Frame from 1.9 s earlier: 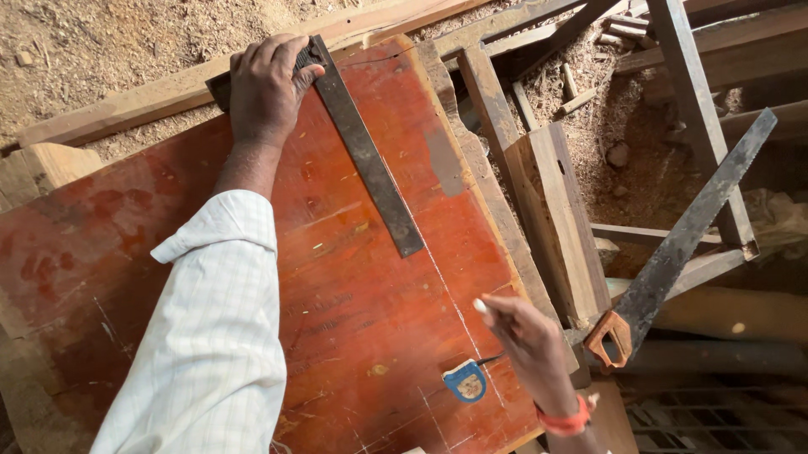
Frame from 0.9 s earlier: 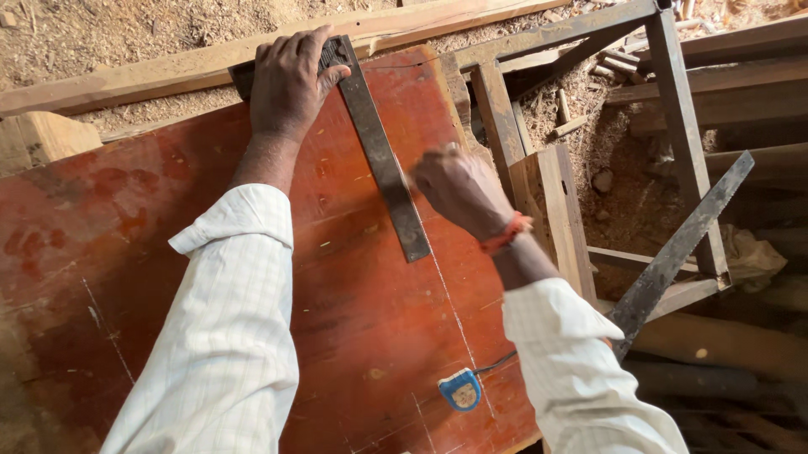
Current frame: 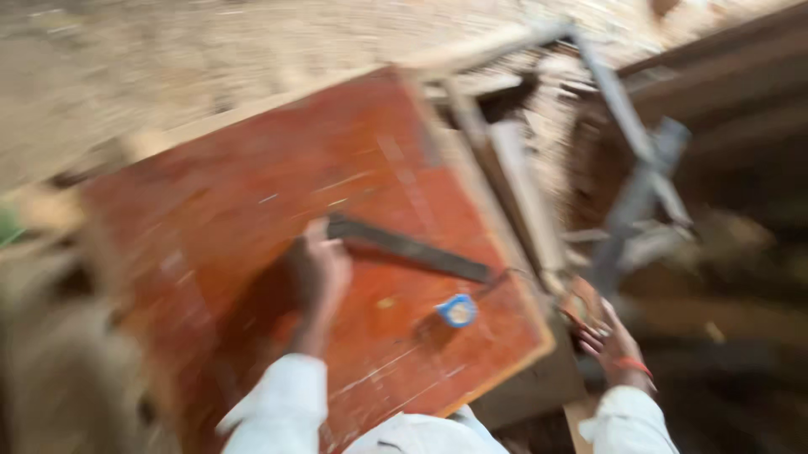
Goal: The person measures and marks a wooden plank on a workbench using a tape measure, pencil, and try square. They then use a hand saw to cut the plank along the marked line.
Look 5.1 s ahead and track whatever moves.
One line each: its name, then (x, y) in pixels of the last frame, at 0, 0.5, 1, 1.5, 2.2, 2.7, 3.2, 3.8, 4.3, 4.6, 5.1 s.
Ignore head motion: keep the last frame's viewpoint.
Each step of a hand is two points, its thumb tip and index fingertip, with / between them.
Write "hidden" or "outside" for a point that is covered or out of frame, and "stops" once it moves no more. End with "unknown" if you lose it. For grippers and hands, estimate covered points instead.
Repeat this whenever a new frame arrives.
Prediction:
black metal try square: (379, 240) (394, 281) (280, 359) stops
hand saw with wooden handle: (625, 221) (625, 221) (641, 259) (365, 293) (276, 314) (260, 231) (251, 245) (269, 256) (270, 247) stops
left hand: (333, 247)/(329, 233) (342, 353)/(334, 330) outside outside (268, 429)/(267, 423) (272, 372)/(215, 367) (256, 399)/(208, 397) outside outside outside outside
right hand: (605, 300)/(592, 320) (575, 298)/(570, 295) (560, 344)/(566, 322) (554, 425)/(534, 423) (338, 289)/(324, 275) (219, 205)/(217, 200) (198, 164)/(185, 138) (169, 120)/(178, 111) (195, 119)/(199, 108) (191, 116)/(199, 104) (181, 114)/(189, 105)

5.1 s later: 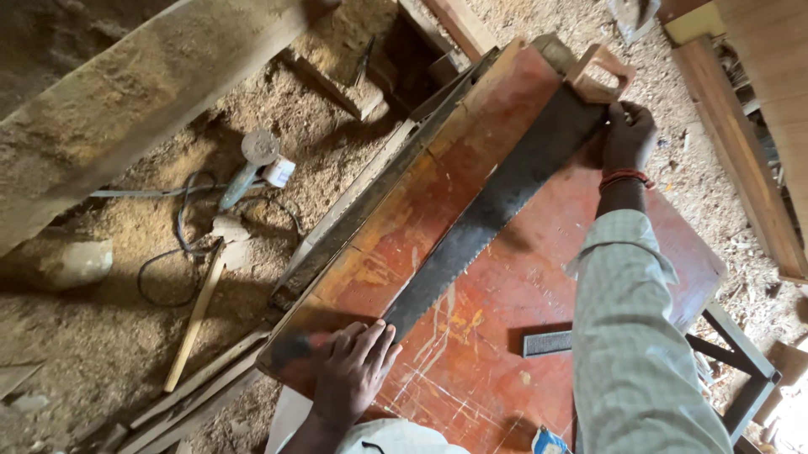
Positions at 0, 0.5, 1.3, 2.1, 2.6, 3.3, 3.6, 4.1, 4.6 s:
hand saw with wooden handle: (489, 212) (486, 213) (490, 214) (487, 224) (477, 232) (466, 240) (492, 213) (497, 206) (515, 199)
left hand: (398, 349)/(388, 327) (394, 356)/(386, 338) (396, 357)/(389, 340) (396, 352)/(389, 336) (397, 348)/(390, 333) (400, 345)/(394, 328) (400, 343)/(393, 328) (409, 336)/(403, 327) (411, 337)/(407, 329)
right hand: (611, 103)/(617, 104) (611, 99)/(618, 99) (638, 97)/(645, 91) (514, 161)/(517, 160) (488, 187)/(498, 186) (463, 216)/(466, 211) (550, 96)/(553, 95) (577, 150)/(586, 150) (644, 98)/(640, 94)

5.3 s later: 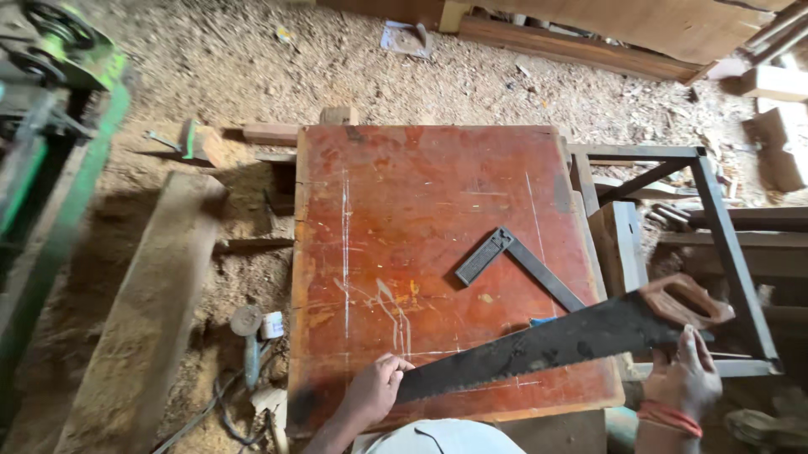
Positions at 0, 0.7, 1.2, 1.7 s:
hand saw with wooden handle: (562, 343) (409, 318) (294, 289) (478, 288)
small white chalk piece: (688, 330) (647, 325) (614, 371) hidden
left hand: (401, 371)/(407, 368) (322, 430)/(324, 427) (257, 439)/(253, 435) (380, 351)/(381, 361)
right hand: (691, 337)/(688, 329) (651, 330)/(648, 319) (632, 358)/(622, 361) (566, 346)/(536, 337)

